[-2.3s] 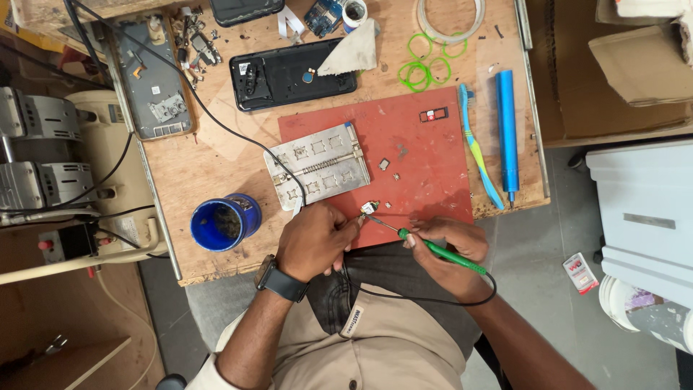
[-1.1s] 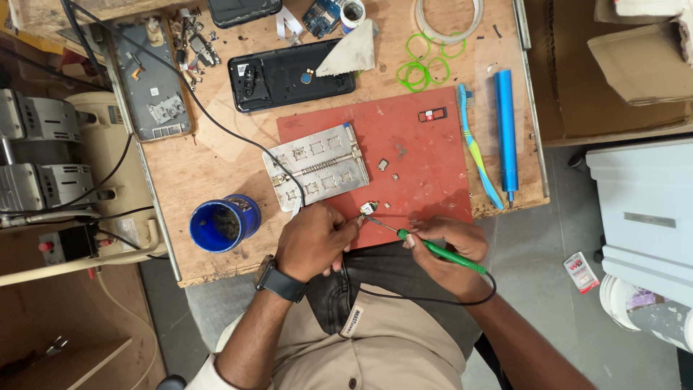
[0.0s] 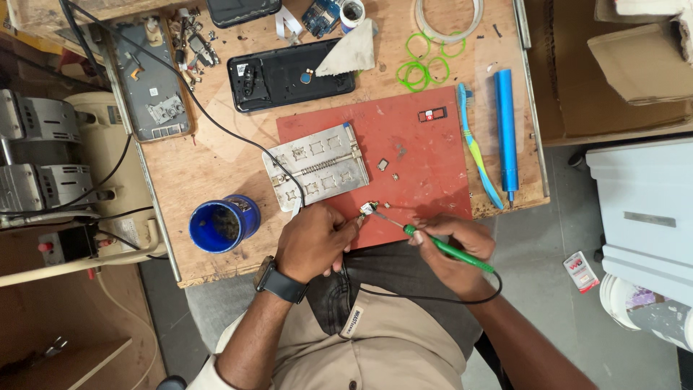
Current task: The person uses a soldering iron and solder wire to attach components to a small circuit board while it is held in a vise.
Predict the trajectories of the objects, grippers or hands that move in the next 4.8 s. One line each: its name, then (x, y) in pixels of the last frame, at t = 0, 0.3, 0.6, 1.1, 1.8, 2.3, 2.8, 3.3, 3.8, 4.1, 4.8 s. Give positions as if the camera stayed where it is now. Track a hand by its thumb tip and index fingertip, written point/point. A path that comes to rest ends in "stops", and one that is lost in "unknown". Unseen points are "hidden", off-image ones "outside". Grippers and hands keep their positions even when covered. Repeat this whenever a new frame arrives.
green soldering iron: (435, 242) (451, 227) (453, 221) stops
small green circuit board: (367, 208) (367, 208) (367, 204) (366, 208) (364, 245) (366, 257) (365, 263) (368, 269) (369, 272) (370, 272) (380, 275)
left hand: (362, 220)/(346, 254) (356, 216)/(346, 236) (369, 210)/(356, 201) (368, 214)/(368, 197) (362, 262)/(340, 248) (364, 274)/(339, 256) (361, 278)/(340, 258) (361, 286)/(342, 263) (362, 288)/(342, 265) (364, 289)/(343, 265) (365, 280)/(354, 277)
right hand: (417, 232)/(425, 233) (437, 218)/(446, 214) stops

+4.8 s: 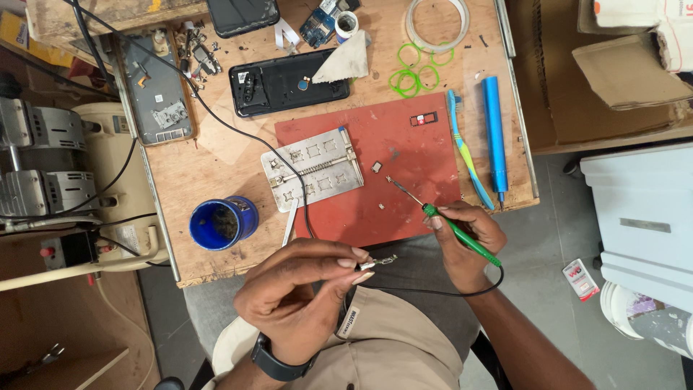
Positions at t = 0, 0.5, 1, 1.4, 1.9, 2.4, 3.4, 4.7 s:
green soldering iron: (446, 221) (481, 247) (467, 254) (464, 252) (465, 247) (465, 244) (467, 247) (466, 241)
small green circuit board: (372, 263) (391, 276) (407, 281) (406, 280) (404, 272) (406, 274) (408, 282) (372, 236)
left hand: (358, 268)/(347, 264) (367, 272)/(371, 278) (393, 282)/(396, 279) (397, 279)/(393, 275) (397, 278)/(392, 262) (403, 288)/(400, 263) (403, 296)/(398, 273) (368, 251)/(363, 231)
right hand: (435, 216)/(442, 212) (430, 289)/(445, 261) (407, 287)/(426, 269) (407, 281)/(426, 266) (407, 278)/(426, 257) (413, 277)/(427, 256) (420, 287)/(431, 261) (458, 278)/(437, 240)

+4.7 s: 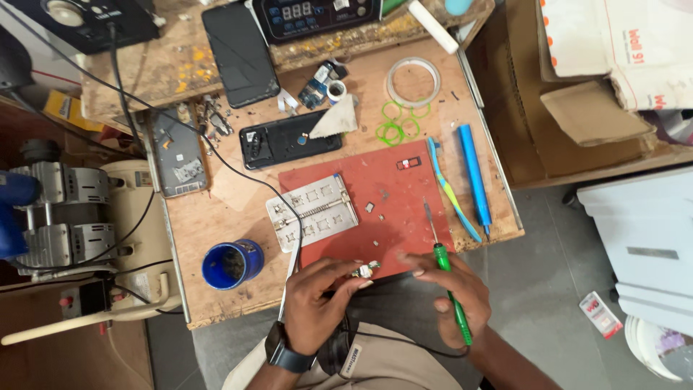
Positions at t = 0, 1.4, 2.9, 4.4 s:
green soldering iron: (446, 271) (438, 247) (436, 246) (449, 289)
small green circuit board: (366, 270) (353, 254) (366, 348) (394, 311)
left hand: (363, 283)/(357, 265) (349, 263)/(345, 251) (366, 379)/(349, 332) (385, 313)/(382, 304)
right hand: (440, 304)/(423, 271) (431, 247)/(433, 240) (432, 247)/(431, 239) (408, 313)/(413, 302)

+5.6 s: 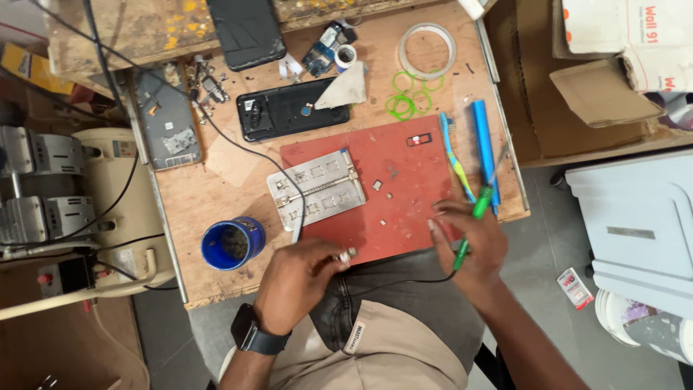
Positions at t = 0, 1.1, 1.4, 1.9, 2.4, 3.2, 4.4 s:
green soldering iron: (480, 208) (302, 263) (305, 268) (389, 191) (407, 166) (384, 199) (264, 178)
small green circuit board: (346, 256) hidden hidden hidden (334, 267) (350, 259) (216, 293)
metal tweezers: (296, 230) (225, 281) (250, 284) (252, 269) (274, 260) (264, 288) (120, 279)
left hand: (343, 268)/(345, 255) outside outside outside (334, 279)/(326, 269) (341, 266)/(340, 260) (218, 301)/(205, 291)
right hand: (431, 221)/(442, 215) (297, 292)/(305, 289) (298, 293)/(306, 291) (336, 226)/(373, 221) (352, 198)/(396, 192) (342, 226)/(369, 242) (239, 221)/(242, 213)

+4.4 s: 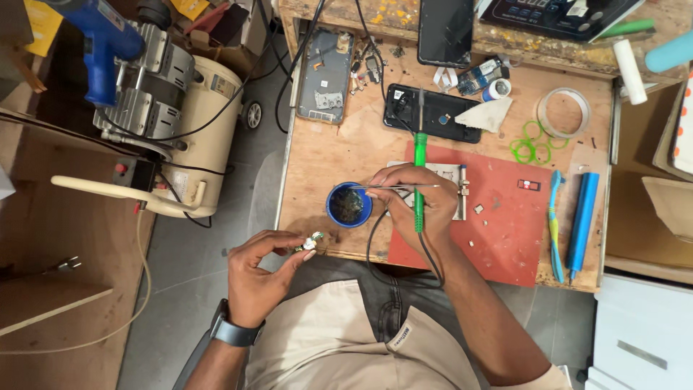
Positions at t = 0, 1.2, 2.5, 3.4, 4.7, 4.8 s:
green soldering iron: (420, 160) (509, 187) (517, 220) (531, 223) (565, 235) (566, 241)
small green circuit board: (311, 243) (373, 248) (412, 272) (414, 271) (445, 239) (442, 241)
metal tweezers: (396, 187) (480, 214) (493, 253) (505, 254) (534, 234) (534, 226)
left hand: (308, 251)/(303, 237) (367, 263)/(359, 250) (408, 288)/(402, 270) (410, 288)/(404, 269) (436, 253)/(441, 246) (433, 252)/(434, 245)
right hand: (371, 188)/(384, 182) (453, 218)/(481, 210) (470, 257)/(493, 247) (480, 259)/(504, 250) (526, 249)/(536, 227) (523, 243)/(533, 231)

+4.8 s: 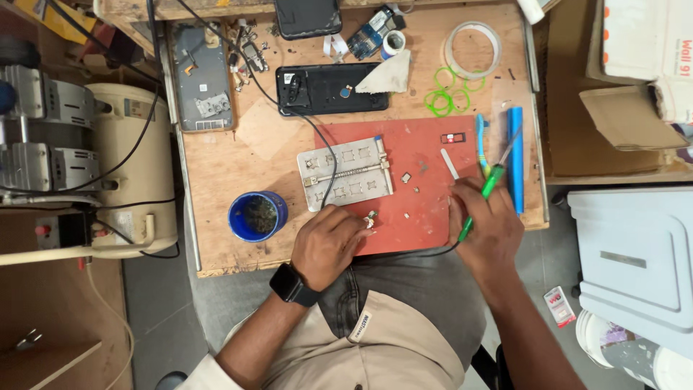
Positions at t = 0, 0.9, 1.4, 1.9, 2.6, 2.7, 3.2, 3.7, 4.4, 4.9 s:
green soldering iron: (491, 184) (468, 200) (461, 209) (467, 210) (528, 180) (499, 179) (479, 209) (444, 221) (432, 224) (431, 229)
small green circuit board: (369, 220) (365, 220) (363, 220) (363, 220) (361, 220) (362, 220) (354, 219) (353, 227) stops
metal tweezers: (456, 178) (432, 217) (421, 229) (423, 229) (429, 211) (430, 208) (435, 193) stops
left hand: (364, 234)/(362, 227) (357, 231)/(355, 228) (358, 232)/(354, 229) (359, 232)/(353, 230) (357, 231)/(351, 225) (356, 230)/(350, 224) (345, 233)/(346, 223) (341, 237)/(347, 226) (339, 241)/(349, 228) (338, 245)/(349, 229)
right hand: (452, 197)/(456, 183) (424, 217)/(437, 213) (416, 229)/(428, 225) (417, 228)/(429, 225) (472, 202)/(483, 181) (458, 206)/(461, 179) (500, 245)/(469, 196) (446, 222)/(438, 214) (425, 224)/(423, 218) (421, 225)/(421, 223)

